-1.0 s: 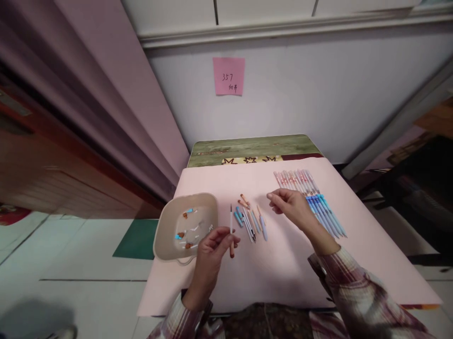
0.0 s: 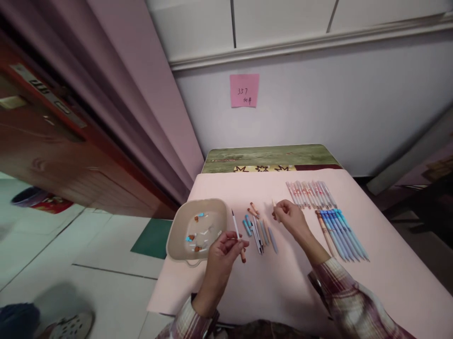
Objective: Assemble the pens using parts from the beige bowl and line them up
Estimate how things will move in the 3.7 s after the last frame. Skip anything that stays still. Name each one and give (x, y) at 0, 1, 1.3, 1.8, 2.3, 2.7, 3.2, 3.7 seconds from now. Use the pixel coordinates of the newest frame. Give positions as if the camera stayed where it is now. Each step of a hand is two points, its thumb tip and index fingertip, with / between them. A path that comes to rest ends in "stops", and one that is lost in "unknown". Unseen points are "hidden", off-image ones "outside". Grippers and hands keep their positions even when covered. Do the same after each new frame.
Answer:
white pen refill: (236, 226) (239, 231) (242, 233) (247, 237) hidden hidden hidden hidden
peach pen top with brown end: (243, 255) (243, 263) (244, 265) (248, 264) (231, 244) (219, 230) (222, 229) (222, 226)
peach pen barrel: (275, 209) (242, 196) (239, 199) (244, 211) (255, 227) (252, 235) (240, 240) (240, 242)
left hand: (245, 242)/(238, 239) (247, 247)/(242, 246) (248, 249)/(243, 248) (252, 250)/(247, 248) (235, 234)/(231, 233) (229, 231)/(228, 228) (231, 231)/(233, 230) (231, 229)/(234, 229)
right hand: (275, 209)/(274, 212) (239, 195)/(244, 198) (237, 200)/(241, 201) (239, 209)/(243, 210) (248, 233)/(249, 228) (247, 237)/(250, 230) (245, 239)/(248, 244) (248, 236)/(245, 254)

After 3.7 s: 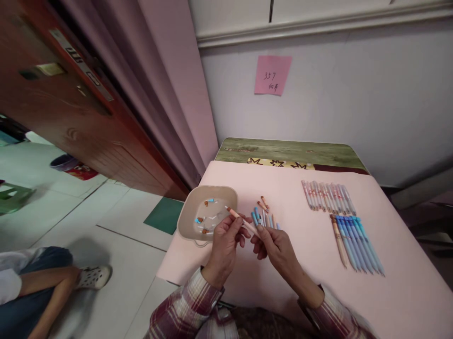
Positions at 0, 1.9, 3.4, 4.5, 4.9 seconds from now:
peach pen top with brown end: (233, 213) (245, 219) (256, 232) (333, 223) (335, 222)
peach pen barrel: (252, 231) (259, 245) (265, 247) hidden hidden
small brown pen cap: (206, 203) hidden (250, 224) (331, 214) (333, 213)
left hand: (242, 217)/(245, 218) (210, 198)/(206, 203) (247, 218)/(245, 214) (280, 245)/(272, 237) (275, 246)/(269, 239)
right hand: (258, 227)/(253, 243) (254, 238)/(254, 241) (265, 248)/(266, 255) (340, 242)/(339, 245) (339, 237)/(340, 242)

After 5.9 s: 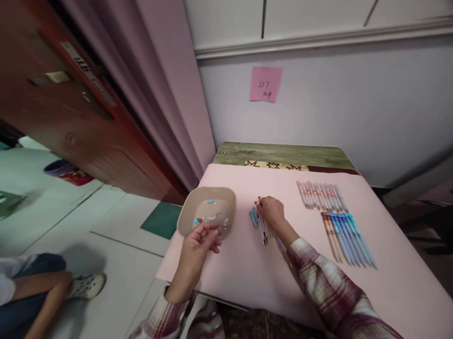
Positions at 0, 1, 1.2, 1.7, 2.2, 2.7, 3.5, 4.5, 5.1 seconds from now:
peach pen top with brown end: (258, 204) (258, 209) (257, 209) (255, 206) (249, 210) (249, 211) (242, 213) stops
small white pen clicker part: hidden hidden hidden hidden (239, 205) (223, 208) (237, 208) (240, 208) (236, 206)
left hand: (219, 231)/(217, 227) (197, 225)/(202, 225) (196, 228)/(200, 230) (199, 228)/(200, 229) (243, 207)/(238, 206) (226, 204)/(217, 200) (239, 205)/(235, 205) (242, 205)/(243, 208) (242, 206)/(246, 209)
right hand: (258, 201)/(260, 206) (259, 208)/(258, 206) (259, 208)/(258, 207) (258, 209)/(257, 207) (251, 213)/(249, 212) (251, 213)/(249, 213) (247, 214)/(243, 215) stops

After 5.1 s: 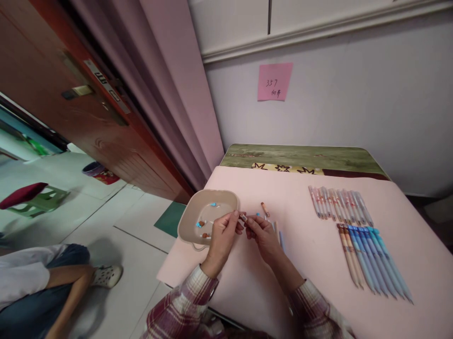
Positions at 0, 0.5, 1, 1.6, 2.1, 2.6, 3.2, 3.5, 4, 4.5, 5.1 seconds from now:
peach pen top with brown end: (243, 218) (239, 219) (239, 217) (241, 217) (240, 216) (241, 217) (232, 215) (231, 215) (228, 215) (223, 216) (238, 226)
small white pen clicker part: (235, 212) (231, 210) (232, 209) (237, 211) (237, 211) (235, 209) (229, 208) (226, 208) (221, 208) (215, 208) (231, 217)
left hand: (241, 212)/(247, 216) (236, 213)/(234, 213) (238, 212)/(235, 212) (243, 215)/(241, 214) (243, 214)/(241, 214) (239, 212)/(238, 212) (229, 212)/(229, 209) (229, 210)/(227, 207) (226, 215)/(219, 210) (220, 211)/(216, 208) (236, 220)/(232, 217)
right hand: (248, 220)/(244, 222) (272, 206)/(265, 209) (263, 213)/(266, 219) (251, 225)/(257, 231) (252, 224)/(255, 230) (253, 223)/(257, 229) (260, 215)/(263, 224) (273, 207)/(275, 217) (286, 203)/(287, 213) (279, 216)/(281, 220) (267, 216)/(270, 218)

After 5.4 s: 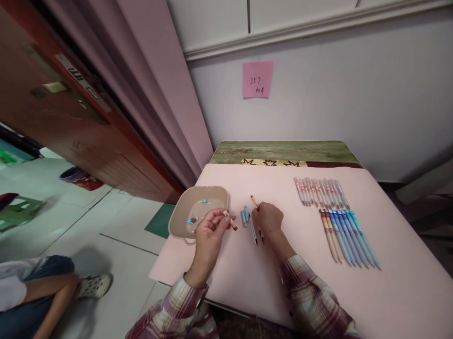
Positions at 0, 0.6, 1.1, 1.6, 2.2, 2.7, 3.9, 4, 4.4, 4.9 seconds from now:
peach pen top with brown end: (231, 222) (228, 241) (233, 256) (241, 274) (254, 301) (255, 318) (249, 266) (249, 266) (248, 264) (246, 262)
white pen refill: (260, 234) (262, 232) (275, 230) (282, 247) (271, 279) (264, 295) (251, 244) stops
peach pen barrel: (261, 225) (261, 225) (261, 225) (261, 225) (261, 225) (261, 225) (261, 225) (261, 225) (267, 219) (276, 211)
left hand: (231, 217)/(228, 213) (229, 235)/(228, 228) (232, 247)/(237, 239) (246, 272)/(250, 259) (255, 299)/(263, 293) (259, 305)/(266, 300) (251, 258)/(254, 252) (250, 257)/(254, 252) (250, 257)/(251, 250) (248, 257)/(249, 249)
right hand: (258, 208)/(260, 211) (258, 204)/(259, 207) (268, 211)/(269, 206) (277, 240)/(267, 239) (263, 271)/(253, 270) (269, 281)/(257, 271) (281, 233)/(281, 236) (276, 227)/(275, 230) (261, 222)/(263, 221) (279, 218)/(278, 218)

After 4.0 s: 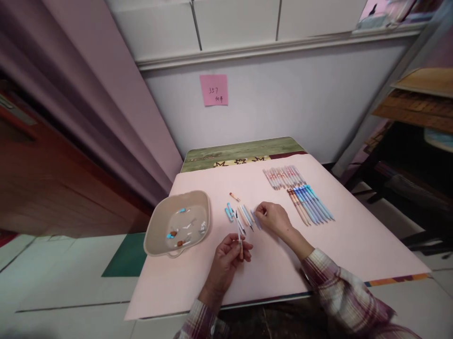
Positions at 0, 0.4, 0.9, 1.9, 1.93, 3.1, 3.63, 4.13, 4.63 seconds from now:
peach pen top with brown end: (241, 253) (240, 252) (238, 251) (238, 255) (238, 255) (220, 232) (227, 232) stops
peach pen barrel: (243, 216) (248, 208) (253, 197) (248, 204) (248, 204) (253, 243) (250, 245) (250, 247) (254, 263)
left hand: (241, 244)/(243, 240) (240, 244)/(240, 239) (239, 244)/(238, 239) (241, 247)/(242, 244) (241, 247)/(242, 244) (233, 236)/(232, 232) (239, 239)/(240, 235) (241, 240)/(241, 238) (242, 244)/(243, 243)
right hand: (257, 213)/(257, 216) (244, 214)/(245, 213) (258, 202)/(257, 203) (249, 200)/(250, 201) (249, 200)/(250, 202) (254, 244)/(255, 239) (257, 245)/(258, 253) (255, 246)/(254, 257) (252, 251)/(249, 271)

